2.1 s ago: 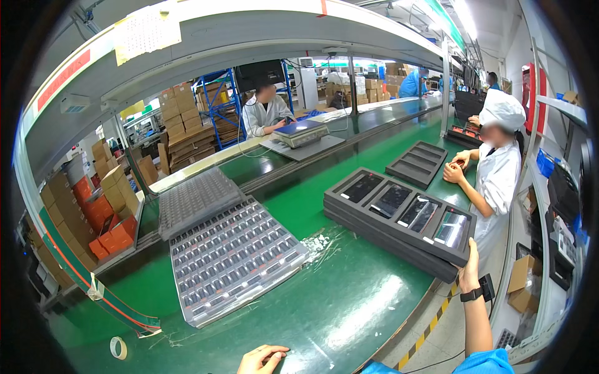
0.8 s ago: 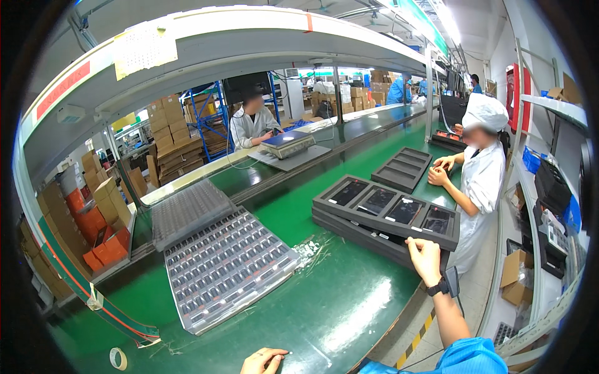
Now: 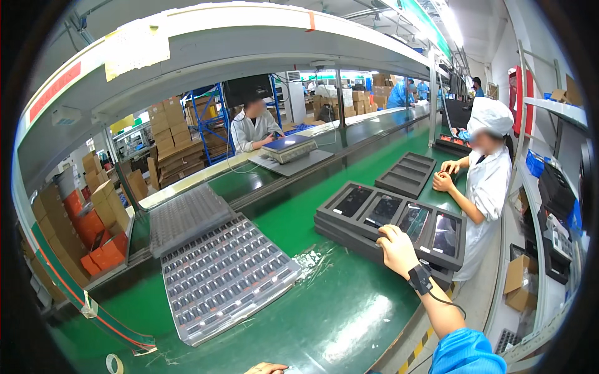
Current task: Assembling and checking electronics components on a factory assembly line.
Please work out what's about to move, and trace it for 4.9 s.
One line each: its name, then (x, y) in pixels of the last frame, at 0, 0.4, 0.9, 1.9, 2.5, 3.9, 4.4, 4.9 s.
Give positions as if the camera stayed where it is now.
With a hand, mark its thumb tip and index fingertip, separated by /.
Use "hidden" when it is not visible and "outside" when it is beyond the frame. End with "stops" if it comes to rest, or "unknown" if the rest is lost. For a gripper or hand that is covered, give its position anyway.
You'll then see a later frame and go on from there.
right hand: (386, 247)/(381, 244) (383, 247)/(381, 242) (385, 248)/(382, 246) (382, 249)/(380, 238) (387, 257)/(396, 233) (385, 258)/(392, 242) (314, 274)/(303, 259) (304, 283)/(291, 262)

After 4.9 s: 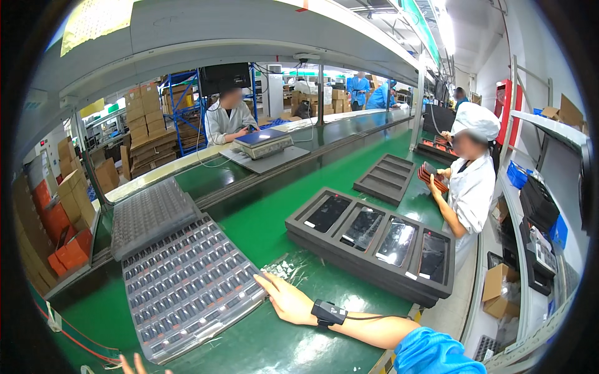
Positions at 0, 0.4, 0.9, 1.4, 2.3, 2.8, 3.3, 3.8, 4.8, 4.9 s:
left hand: (168, 371)/(136, 355) (146, 365)/(139, 354) (152, 365)/(146, 353) (155, 364)/(148, 353) (160, 365)/(145, 352) stops

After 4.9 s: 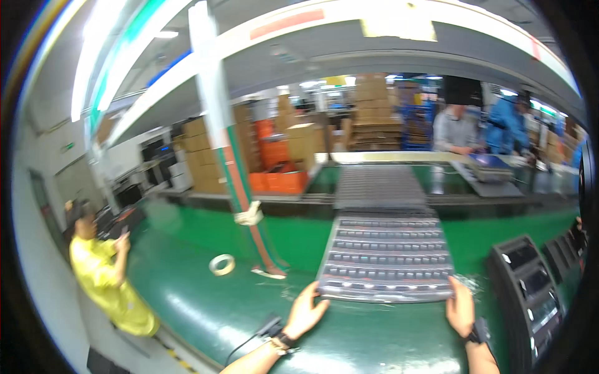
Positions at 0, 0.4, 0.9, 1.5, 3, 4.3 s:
left hand: (327, 303)/(318, 282) (325, 301)/(314, 279) (325, 301)/(315, 281) (327, 298)/(317, 277) (324, 295)/(318, 278) (299, 291)/(308, 280)

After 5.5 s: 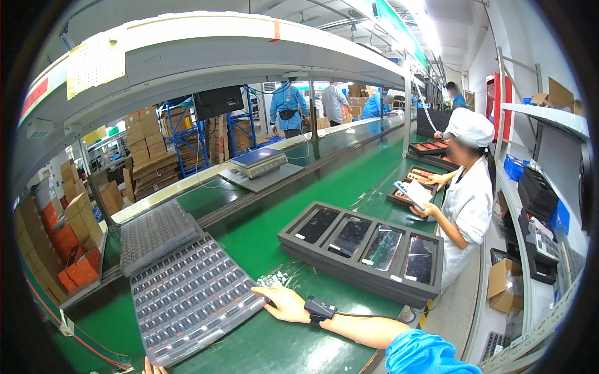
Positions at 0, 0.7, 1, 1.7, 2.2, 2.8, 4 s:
left hand: (141, 372)/(147, 358) (143, 371)/(149, 363) (144, 370)/(152, 365) (144, 362)/(150, 358) (142, 352)/(150, 348) (148, 361)/(153, 355) (156, 364)/(157, 354)

